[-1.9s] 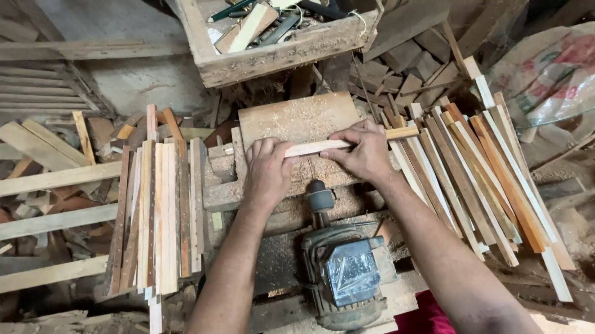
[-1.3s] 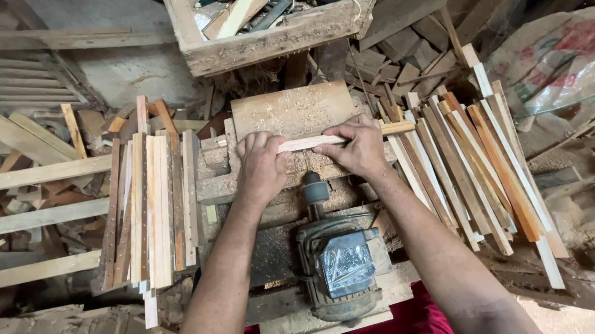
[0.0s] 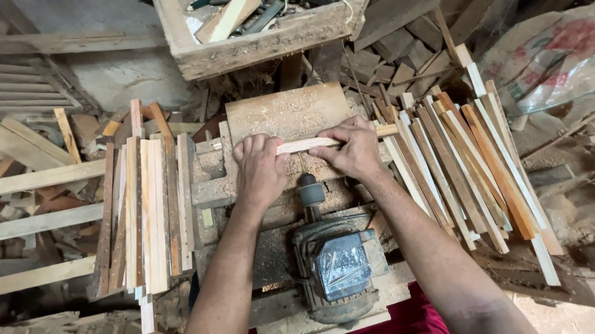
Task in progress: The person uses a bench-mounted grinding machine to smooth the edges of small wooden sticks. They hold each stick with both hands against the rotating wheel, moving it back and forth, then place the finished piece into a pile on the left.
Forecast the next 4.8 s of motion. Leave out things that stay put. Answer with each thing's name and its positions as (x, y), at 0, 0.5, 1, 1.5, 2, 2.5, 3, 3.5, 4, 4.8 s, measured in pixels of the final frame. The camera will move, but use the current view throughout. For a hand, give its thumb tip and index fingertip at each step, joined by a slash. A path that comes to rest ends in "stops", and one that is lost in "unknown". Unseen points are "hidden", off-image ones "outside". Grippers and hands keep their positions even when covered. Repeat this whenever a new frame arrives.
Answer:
pale wooden stick with an orange-tinted end: (317, 143) (308, 140) (306, 142) (306, 146) (298, 143) (299, 145) (290, 141) (285, 146) (285, 150) (270, 149)
left hand: (283, 156)/(281, 151) (276, 154)/(273, 146) (282, 155)/(280, 148) (280, 158)/(279, 150) (283, 155)/(275, 144) (281, 157)/(277, 150) (274, 155)/(270, 145) (288, 155)/(283, 144) (287, 155)/(286, 147) (282, 153)/(281, 145)

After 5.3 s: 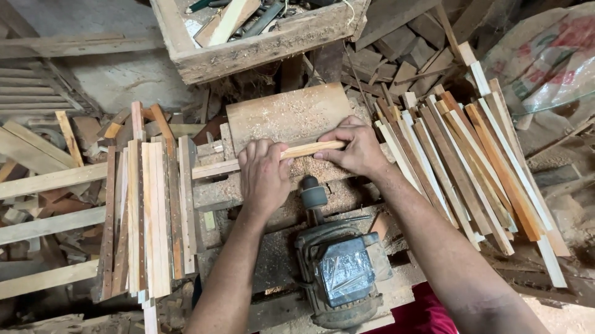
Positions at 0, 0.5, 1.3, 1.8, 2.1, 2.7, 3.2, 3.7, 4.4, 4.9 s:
pale wooden stick with an orange-tinted end: (271, 156) (258, 155) (259, 161) (244, 159) (245, 161) (240, 161) (231, 163) (231, 164) (243, 156) (143, 198)
left hand: (286, 159)/(285, 154) (290, 158)/(285, 147) (285, 160)/(285, 154) (290, 159)/(285, 148) (291, 158)/(285, 149) (283, 159)/(281, 150) (290, 159)/(285, 148) (289, 159)/(286, 151) (245, 170)/(235, 157) (146, 239)/(133, 231)
right hand: (317, 157)/(321, 144) (314, 153)/(316, 139) (315, 155)/(316, 143) (314, 153)/(315, 139) (314, 153)/(315, 140) (315, 151)/(316, 134) (311, 153)/(309, 139) (311, 156)/(310, 142) (314, 135)/(311, 120) (149, 174)/(156, 180)

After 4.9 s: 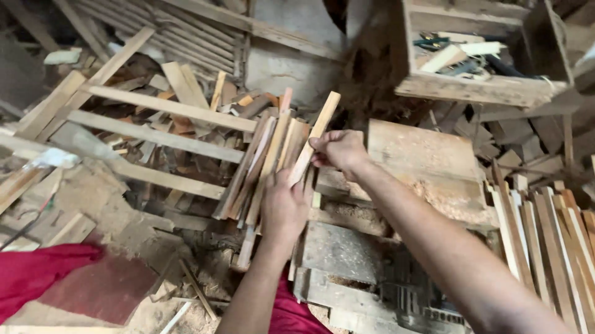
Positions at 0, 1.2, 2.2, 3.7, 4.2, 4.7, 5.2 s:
cream-colored wooden stick: hidden hidden outside (471, 182) (478, 184) (480, 185) (481, 188)
left hand: (301, 184)/(291, 175) (521, 219)/(522, 202) (586, 266)/(574, 248) (410, 179)/(417, 169) (415, 179)/(422, 170) stops
right hand: (312, 141)/(314, 147) (513, 209)/(512, 202) outside (461, 186)/(460, 173) (442, 185)/(450, 174) (443, 185)/(450, 177) (440, 188)/(448, 180)

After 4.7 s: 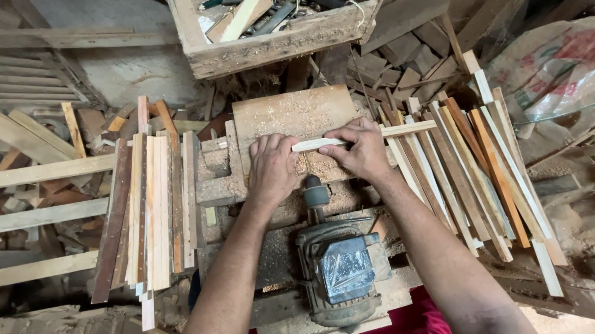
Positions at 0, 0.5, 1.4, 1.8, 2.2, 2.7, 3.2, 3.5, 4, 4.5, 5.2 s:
cream-colored wooden stick: (356, 136) (358, 139) (346, 140) (347, 141) (336, 137) (335, 142) (336, 144) (334, 143) (325, 143) (325, 145) (313, 144)
left hand: (292, 154)/(296, 146) (294, 155)/(297, 148) (287, 157)/(286, 149) (289, 156)/(288, 152) (276, 155)/(279, 148) (287, 157)/(285, 147) (289, 157)/(287, 151) (285, 157)/(286, 150) (288, 156)/(287, 147) (289, 158)/(287, 151) (291, 154)/(288, 146)

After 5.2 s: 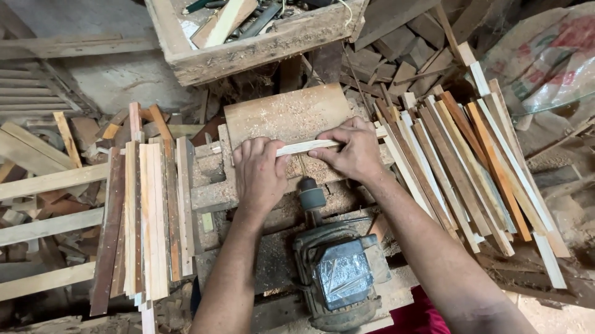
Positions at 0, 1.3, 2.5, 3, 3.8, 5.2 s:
cream-colored wooden stick: (308, 146) (296, 148) (283, 151) (283, 154) (269, 155) (257, 160)

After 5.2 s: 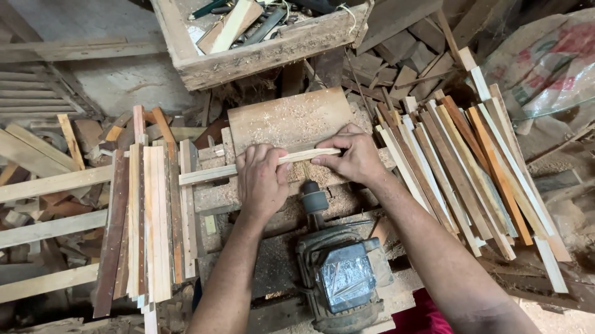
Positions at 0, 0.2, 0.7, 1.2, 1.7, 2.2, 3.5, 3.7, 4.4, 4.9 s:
cream-colored wooden stick: (260, 164) (255, 162) (246, 165) (246, 167) (235, 164) (232, 168) (226, 170) (194, 179) (101, 226) (101, 226)
left hand: (286, 163)/(285, 159) (279, 160)/(279, 155) (285, 162)/(286, 154) (287, 163)/(287, 158) (287, 161)/(288, 152) (286, 163)/(284, 155) (220, 186)/(211, 177) (170, 221)/(154, 203) (121, 256)/(111, 256) (328, 169)/(324, 151)
right hand: (316, 162)/(319, 150) (316, 157)/(320, 139) (315, 158)/(316, 145) (315, 160)/(316, 149) (311, 156)/(311, 144) (308, 158)/(307, 146) (257, 130)/(269, 146) (166, 161)/(178, 171) (120, 226)/(125, 205) (340, 158)/(339, 153)

